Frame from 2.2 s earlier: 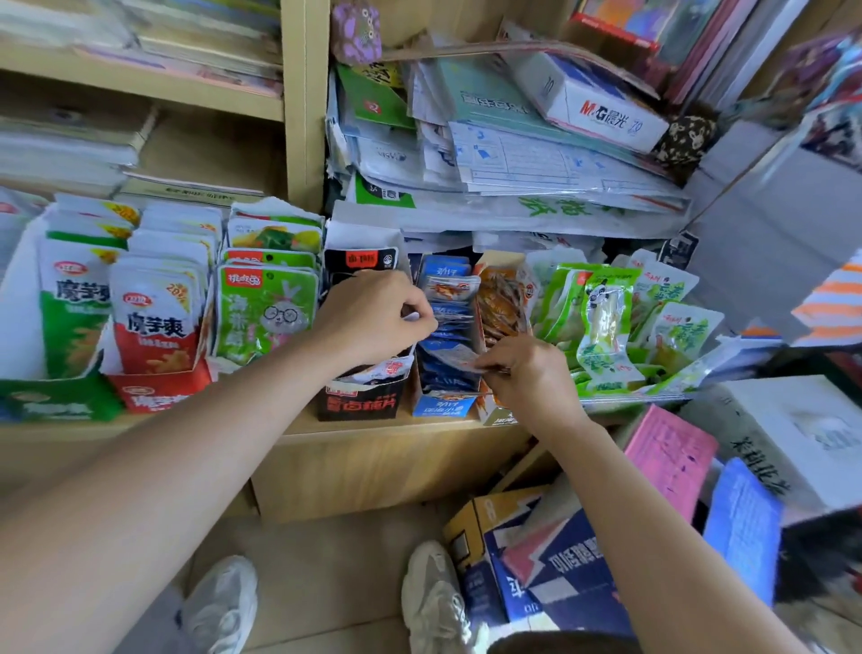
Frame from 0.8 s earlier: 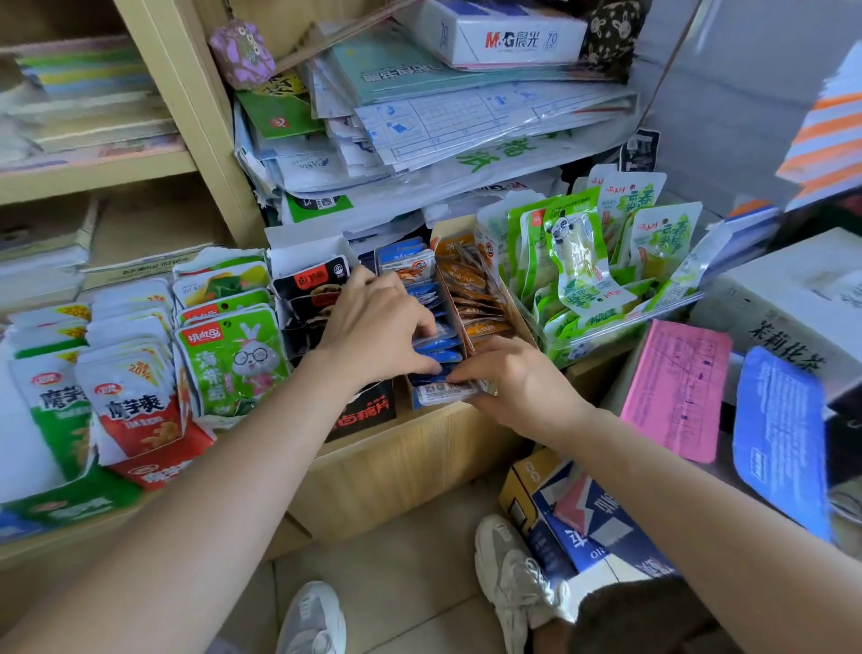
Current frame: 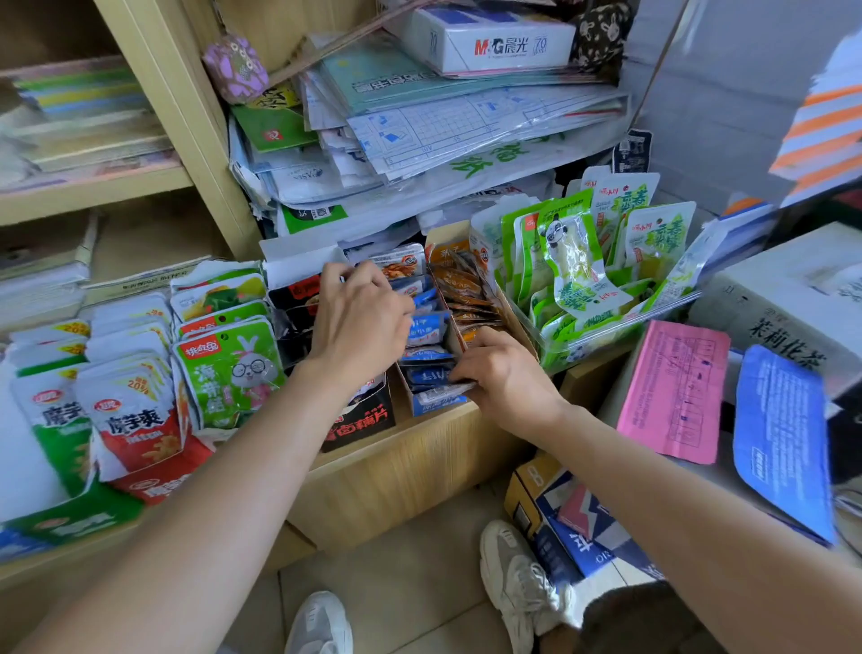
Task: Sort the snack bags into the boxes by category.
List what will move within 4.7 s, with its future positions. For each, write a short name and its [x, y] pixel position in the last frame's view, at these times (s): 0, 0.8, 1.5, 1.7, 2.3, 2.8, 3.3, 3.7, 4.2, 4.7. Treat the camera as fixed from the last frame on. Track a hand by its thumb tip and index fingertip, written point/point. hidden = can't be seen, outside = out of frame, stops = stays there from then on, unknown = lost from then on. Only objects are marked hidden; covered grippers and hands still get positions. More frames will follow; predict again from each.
blue snack packet: [440, 396] [420, 334] [414, 326] [413, 333] [402, 320] [406, 298] [395, 299] [423, 308] stops
blue snack packet: hidden hidden [442, 399] [442, 399] [437, 375] [458, 350] [451, 345] [439, 353] [434, 355] [431, 354]
left hand: [409, 309]/[407, 310] [392, 289]/[394, 284] [421, 327]/[409, 276] [420, 336]/[410, 288] [414, 323]/[401, 297] [419, 309]/[401, 289] [410, 325]/[421, 290] [432, 339]/[433, 303] [402, 325]/[413, 303] [387, 272]/[378, 262]
right hand: [467, 389]/[452, 382] [446, 363]/[445, 313] [451, 397]/[447, 365] [457, 423]/[438, 368] [452, 380]/[436, 358] [465, 349]/[455, 334] [454, 336]/[451, 311] [442, 360]/[449, 302] [417, 427]/[424, 372] [439, 443]/[428, 396]

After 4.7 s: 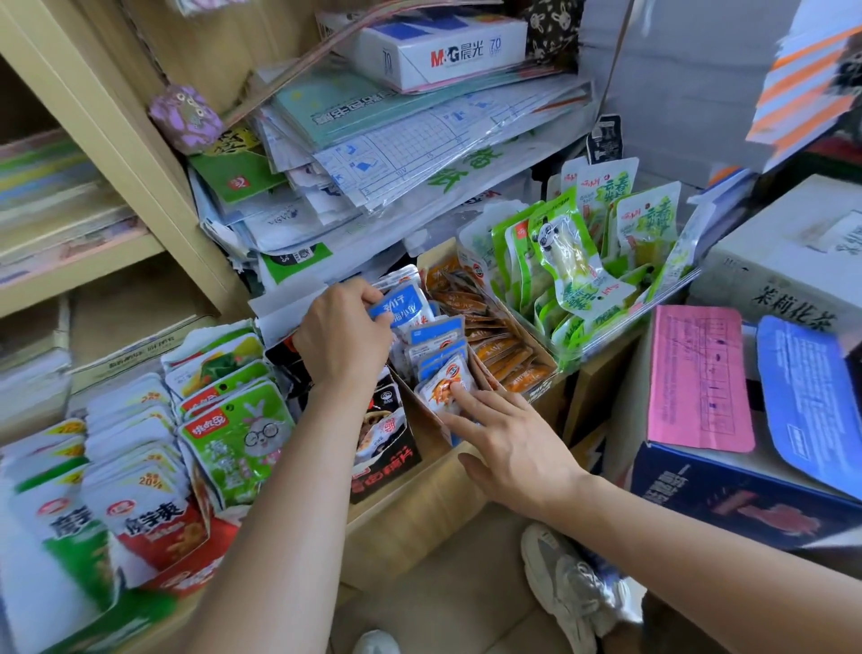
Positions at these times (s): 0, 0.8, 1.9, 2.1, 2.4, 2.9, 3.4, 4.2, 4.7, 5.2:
blue snack packet: [446, 383] [453, 372] [464, 396] [457, 384] [459, 398] [473, 413] stops
orange snack packet: hidden hidden hidden hidden hidden hidden hidden hidden [461, 293] [458, 227]
left hand: [385, 307]/[375, 298] [438, 349]/[418, 275] [441, 403]/[438, 387] [422, 374]/[427, 369] [408, 372]/[418, 361] [429, 376]/[434, 377] [420, 381]/[416, 356] [479, 371]/[472, 348] [459, 279]/[469, 276] [426, 191]/[425, 186]
right hand: [470, 472]/[449, 425] [479, 463]/[450, 394] [483, 388]/[471, 342] [474, 375]/[477, 327] [474, 390]/[463, 333] [494, 405]/[483, 339] [525, 424]/[516, 363] [523, 388]/[518, 334] [518, 331]/[516, 307] [510, 266]/[515, 252]

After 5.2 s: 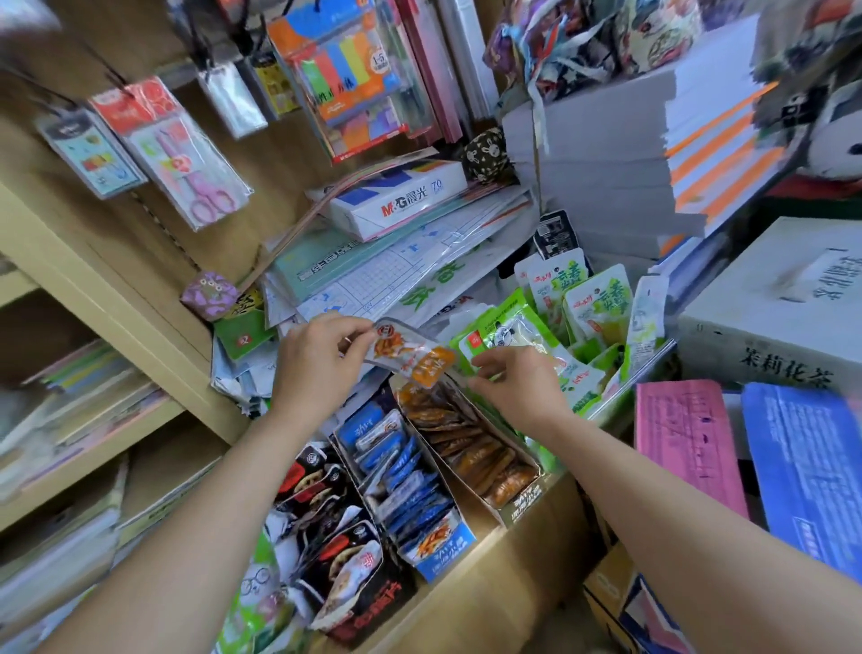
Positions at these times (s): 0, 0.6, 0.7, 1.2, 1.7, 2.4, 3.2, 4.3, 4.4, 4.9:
orange snack packet: [408, 353] [383, 368] [380, 367] [408, 373] [421, 394] [439, 411] [435, 418] [435, 418] [435, 418] hidden
orange and white snack packets: hidden [434, 396] [434, 391] [481, 349] [489, 346] [505, 357] [429, 346] [422, 393] stops
left hand: [370, 331]/[371, 326] [346, 350]/[351, 343] [348, 353]/[352, 343] [392, 355]/[395, 341] [406, 385]/[410, 375] [435, 404]/[425, 379] [450, 456]/[446, 416] [402, 413]/[389, 375] [412, 414]/[403, 381] [412, 394]/[402, 386]
right hand: [468, 376]/[475, 360] [453, 377]/[456, 392] [461, 362]/[463, 379] [533, 313]/[526, 321] [541, 309]/[536, 316] [558, 311]/[552, 320] [482, 315]/[477, 321] [438, 371]/[434, 377] [442, 373]/[436, 376] [453, 436]/[442, 404]

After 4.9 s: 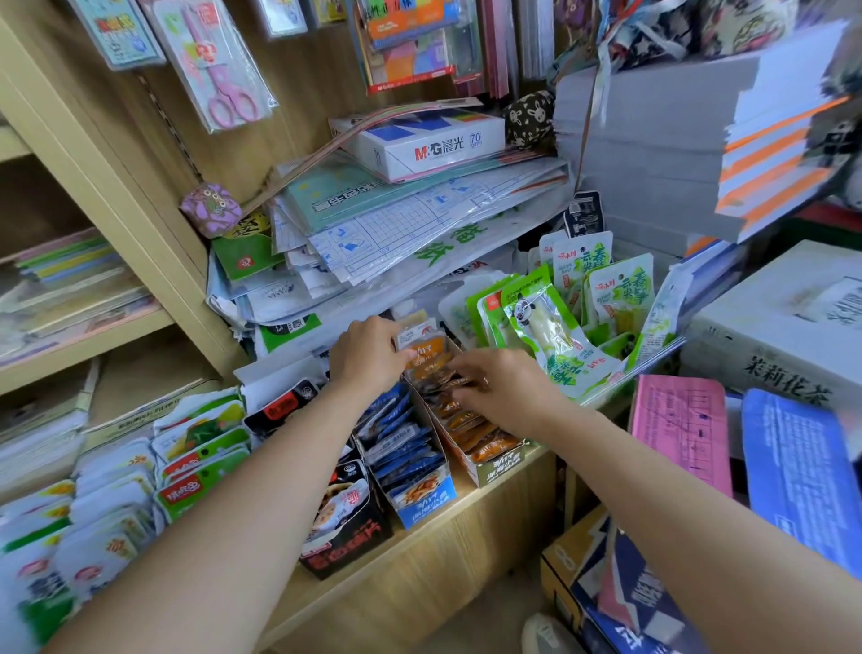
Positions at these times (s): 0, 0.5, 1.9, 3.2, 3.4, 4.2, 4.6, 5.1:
green bamboo shoot pouch: [551, 333] [551, 333] [620, 358] [502, 304] [513, 305] [513, 305] [517, 305] [518, 322]
left hand: [416, 347]/[406, 337] [477, 423]/[474, 381] [591, 419]/[582, 377] [488, 325]/[480, 337] [501, 326]/[493, 340] [498, 334]/[489, 352] [508, 325]/[494, 332] [493, 322]/[483, 340]
right hand: [456, 393]/[448, 360] [499, 457]/[490, 427] [613, 390]/[640, 388] [527, 377]/[533, 341] [534, 380]/[542, 355] [541, 374]/[534, 328] [528, 369]/[520, 339] [546, 370]/[547, 354]

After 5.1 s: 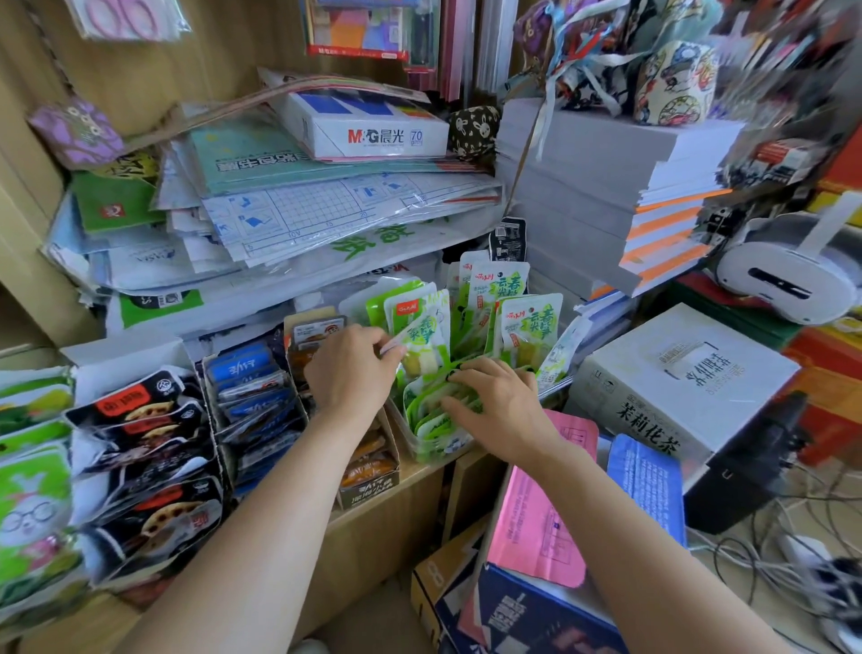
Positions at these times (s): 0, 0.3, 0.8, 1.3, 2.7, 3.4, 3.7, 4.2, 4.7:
green bamboo shoot pouch: hidden hidden [482, 389] [482, 393] [463, 376] [440, 350] [438, 379] [417, 379] [390, 350]
left hand: [401, 335]/[387, 351] [410, 335]/[388, 338] [480, 395]/[472, 364] [460, 386]/[453, 397] [450, 370]/[448, 358] [407, 354]/[399, 361] [413, 384]/[400, 379] [406, 363]/[397, 345] [471, 377]/[455, 357]
right hand: [445, 393]/[450, 375] [471, 409]/[466, 381] [528, 373]/[554, 308] [531, 383]/[539, 320] [492, 398]/[498, 372] [499, 390]/[506, 358] [500, 383]/[518, 337] [490, 387]/[504, 340] [503, 388]/[508, 347]

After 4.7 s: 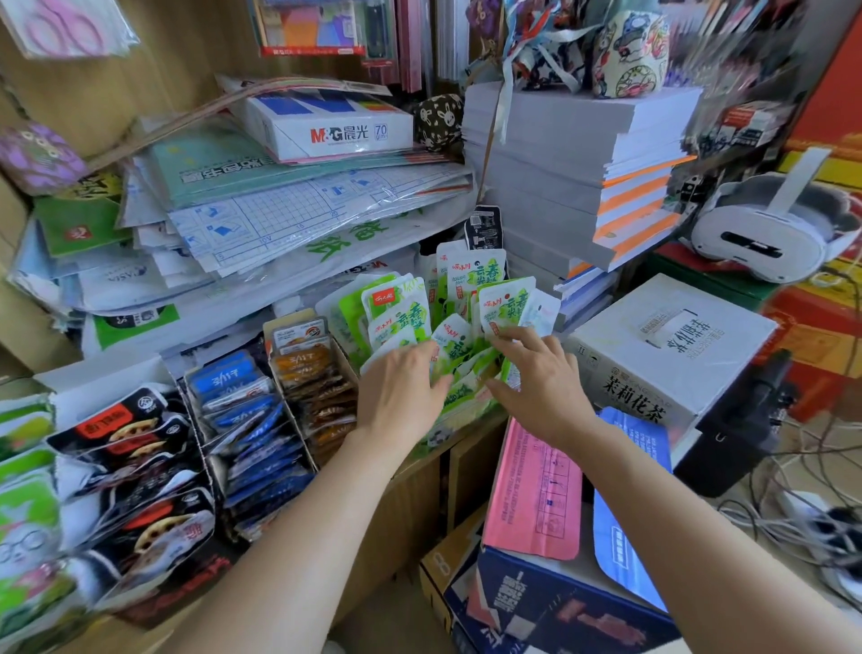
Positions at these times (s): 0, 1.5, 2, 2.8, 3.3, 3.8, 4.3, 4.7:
green bamboo shoot pouch: [453, 345] [411, 360] [400, 372] [404, 338] stops
green bamboo shoot pouch: hidden [442, 400] [461, 384] [439, 380] [448, 352] [421, 378] [413, 382] [409, 379]
left hand: [454, 365]/[438, 347] [394, 359]/[364, 313] [371, 352]/[370, 350] [433, 377]/[418, 362] [413, 371]/[412, 377] [408, 356]/[398, 341] [389, 362]/[383, 361] [382, 351]/[379, 342]
right hand: [487, 374]/[490, 333] [416, 341]/[427, 326] [490, 365]/[474, 328] [450, 350]/[445, 346] [474, 337]/[487, 323] [420, 368]/[436, 354] [486, 384]/[480, 387] [490, 365]/[480, 368]

